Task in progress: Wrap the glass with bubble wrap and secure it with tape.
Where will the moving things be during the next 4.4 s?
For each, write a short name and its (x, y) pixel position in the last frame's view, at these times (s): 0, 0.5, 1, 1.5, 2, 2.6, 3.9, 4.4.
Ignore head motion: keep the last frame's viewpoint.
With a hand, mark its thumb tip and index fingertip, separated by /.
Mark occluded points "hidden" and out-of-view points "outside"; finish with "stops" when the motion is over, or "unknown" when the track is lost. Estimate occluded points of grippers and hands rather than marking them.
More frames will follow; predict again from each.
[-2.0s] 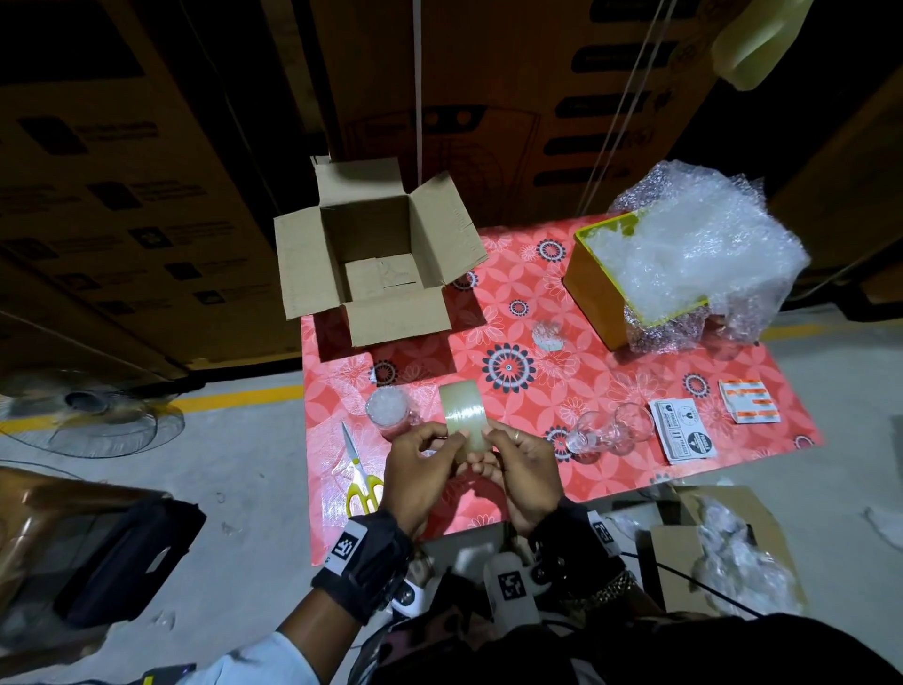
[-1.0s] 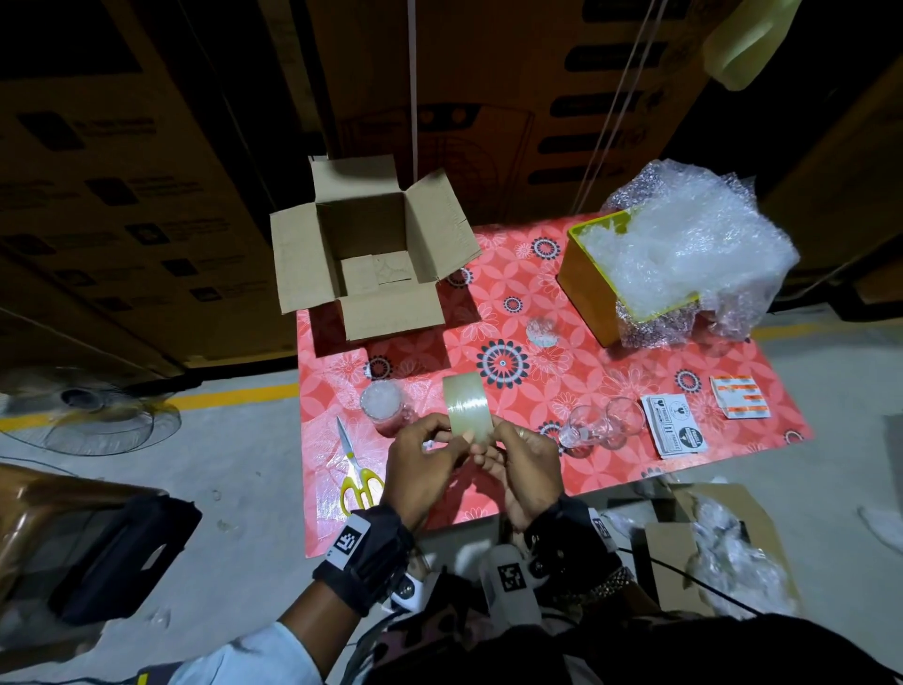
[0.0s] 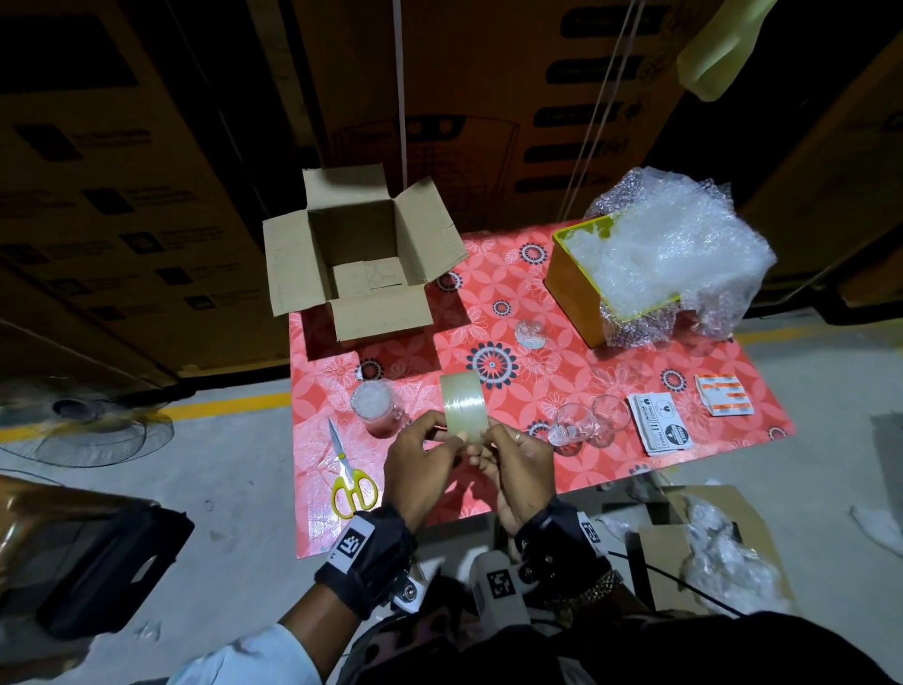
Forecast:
roll of clear tape: (464, 405) (467, 409) (482, 406) (478, 402) (471, 404) (472, 411) (468, 413) (471, 422)
left hand: (464, 435)/(466, 426) (464, 437)/(470, 429) (474, 432)/(484, 425) (473, 430)/(481, 419) (470, 421)/(471, 424) (477, 424)/(469, 435) (478, 424)/(461, 443) (471, 422)/(453, 446)
right hand: (482, 437)/(470, 437) (485, 445)/(476, 431) (494, 436)/(490, 421) (496, 435)/(493, 411) (502, 426)/(496, 412) (506, 420)/(501, 419) (509, 427)/(509, 419) (499, 442)/(504, 426)

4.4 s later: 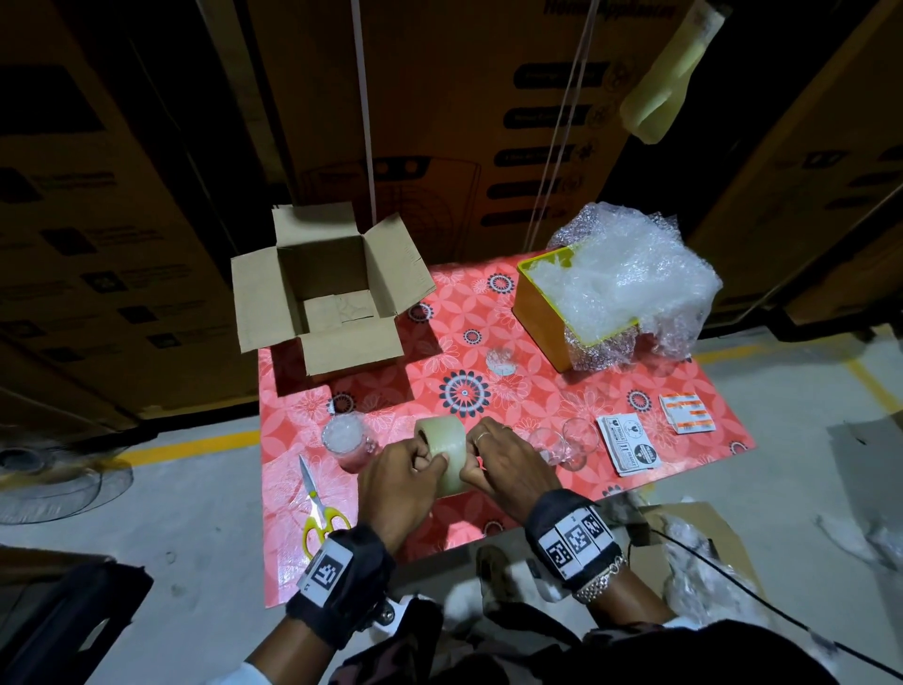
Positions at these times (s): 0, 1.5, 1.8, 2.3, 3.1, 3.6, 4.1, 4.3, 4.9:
roll of clear tape: (443, 452) (452, 465) (450, 468) (443, 498) (448, 539) (428, 524) (429, 525) (430, 525) (431, 533)
left hand: (443, 452)/(425, 477) (427, 432)/(430, 437) (415, 443)/(419, 443) (410, 472)/(399, 459) (403, 489)/(404, 490) (402, 468)/(408, 471) (401, 466)/(404, 453) (394, 484)/(399, 482) (344, 475)/(343, 470)
right hand: (472, 471)/(475, 454) (439, 469)/(444, 451) (431, 488)/(443, 440) (435, 525)/(435, 473) (431, 559)/(451, 525) (407, 551)/(442, 503) (414, 543)/(440, 506) (414, 545)/(444, 517) (438, 488)/(455, 479)

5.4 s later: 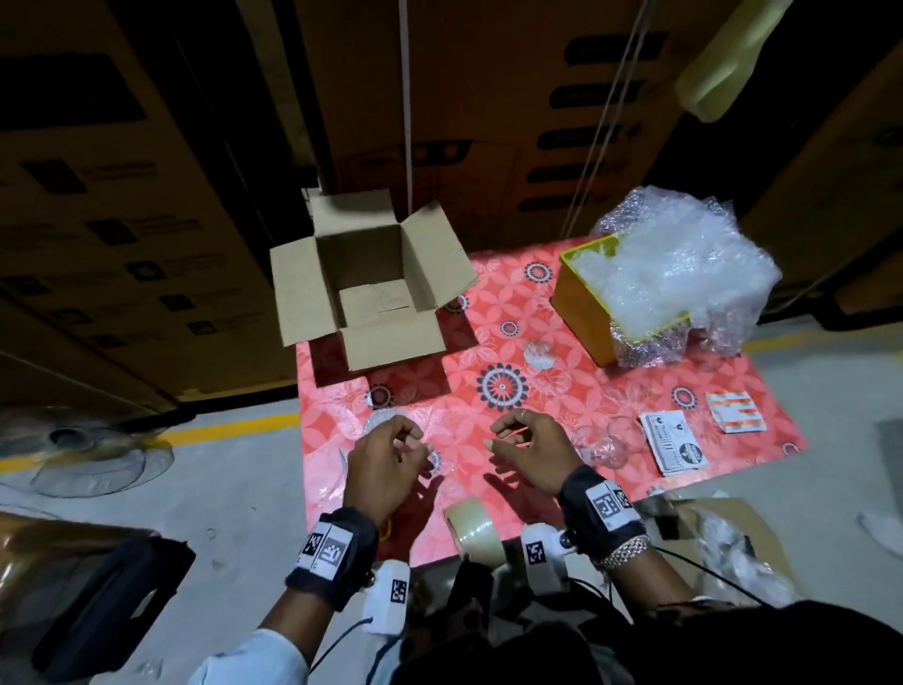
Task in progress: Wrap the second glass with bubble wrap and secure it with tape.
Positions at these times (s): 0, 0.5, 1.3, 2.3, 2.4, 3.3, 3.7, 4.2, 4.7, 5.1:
clear drinking glass: (588, 445) (588, 445) (588, 445) (530, 415) (522, 415) hidden hidden hidden hidden (514, 428)
small bubble wrap sheet: hidden hidden hidden hidden hidden (626, 320) (626, 320) (648, 304) (658, 341) (615, 357)
left hand: (423, 445)/(419, 446) (569, 368)/(558, 366) (584, 408)/(570, 414) (508, 427)/(501, 430) (503, 425)/(492, 426) (581, 355)/(573, 330) (623, 332)/(609, 304) (647, 325)/(632, 321) (659, 300)/(638, 299) (605, 347)/(618, 328)
right hand: (488, 444)/(497, 436) (608, 377)/(612, 372) (642, 404)/(644, 389) (533, 427)/(525, 383) (524, 428)/(517, 384) (648, 339)/(649, 319) (629, 314)/(639, 299) (661, 299)/(666, 305) (695, 334)/(690, 332) (654, 317)/(652, 301)

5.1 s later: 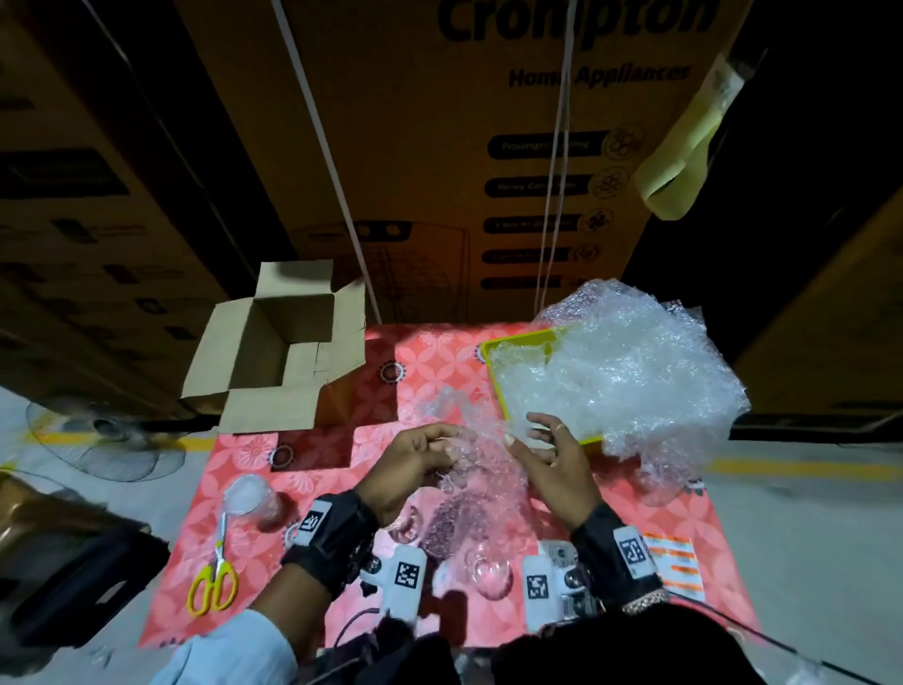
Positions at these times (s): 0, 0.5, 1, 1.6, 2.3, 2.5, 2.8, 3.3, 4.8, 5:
small bubble wrap sheet: (473, 473) (393, 488) (397, 500) (392, 499) (382, 499) (383, 494) (389, 498) (390, 499) (398, 490) (396, 491)
left hand: (449, 462)/(467, 444) (351, 468)/(362, 467) (351, 492)/(358, 479) (346, 522)/(359, 498) (360, 517)/(352, 481) (354, 528)/(357, 481) (360, 529)/(360, 487) (361, 524)/(362, 490) (366, 537)/(373, 527) (365, 537)/(375, 527)
right hand: (510, 440)/(523, 418) (417, 505)/(417, 486) (427, 525)/(432, 497) (411, 547)/(398, 513) (395, 545)/(389, 509) (407, 535)/(390, 511) (412, 515)/(407, 477) (416, 509)/(408, 494) (414, 494)/(409, 457) (409, 483)/(387, 461)

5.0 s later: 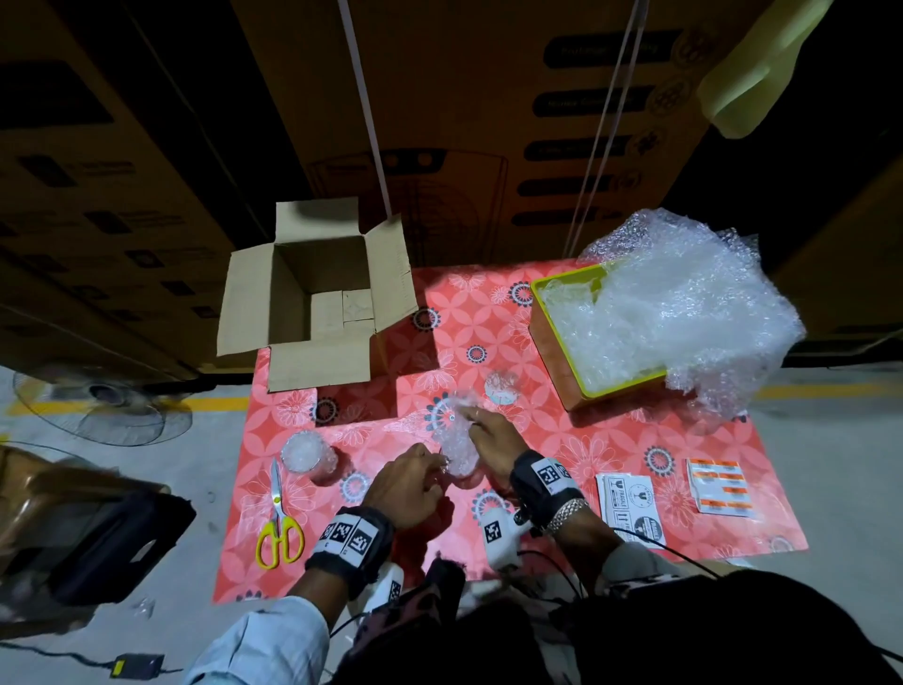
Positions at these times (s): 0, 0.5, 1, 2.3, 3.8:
small bubble wrap sheet: (457, 438) (457, 440) (458, 441) (454, 446) (452, 461)
left hand: (436, 484)/(444, 474) (435, 487)/(444, 462) (433, 470)/(447, 447) (428, 480)/(437, 460) (420, 479)/(438, 462)
right hand: (475, 430)/(449, 409) (480, 448)/(461, 442) (481, 477)/(460, 457) (492, 477)/(463, 477) (485, 487)/(461, 466)

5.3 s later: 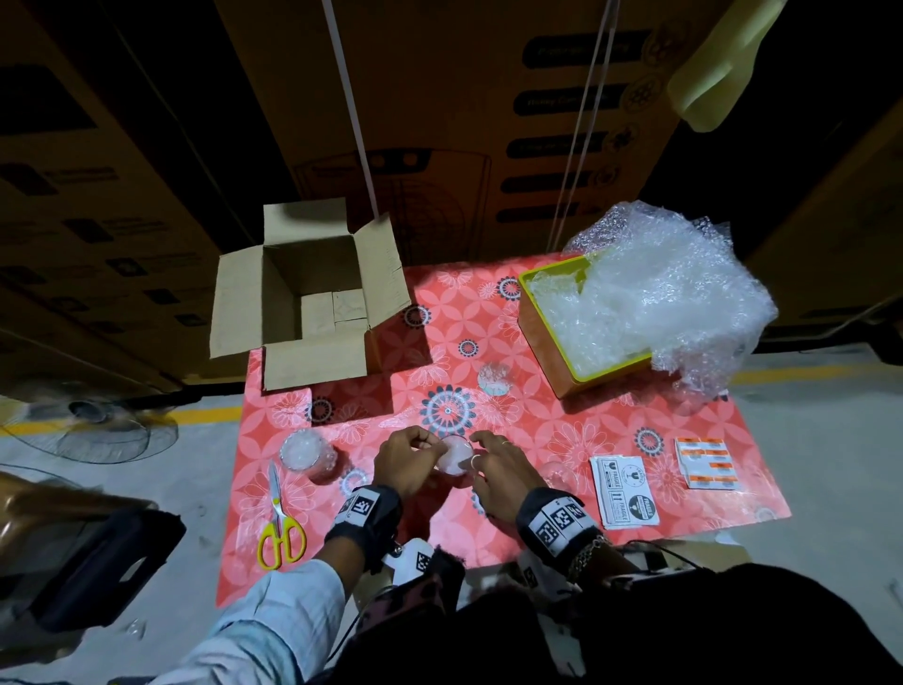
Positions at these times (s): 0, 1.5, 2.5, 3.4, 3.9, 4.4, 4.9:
large bubble wrap sheet: (694, 297) (694, 297) (678, 308) (710, 316) (680, 353) (516, 419) (414, 440)
left hand: (443, 446)/(440, 451) (425, 433)/(414, 429) (634, 338)/(639, 336) (703, 296)/(665, 308) (668, 359)/(666, 275) (510, 420)/(484, 347) (313, 477)/(313, 442)
right hand: (478, 473)/(465, 464) (523, 447)/(514, 425) (729, 294)/(745, 288) (785, 278)/(776, 259) (757, 323)/(737, 317) (606, 365)/(588, 352) (494, 440)/(505, 432)

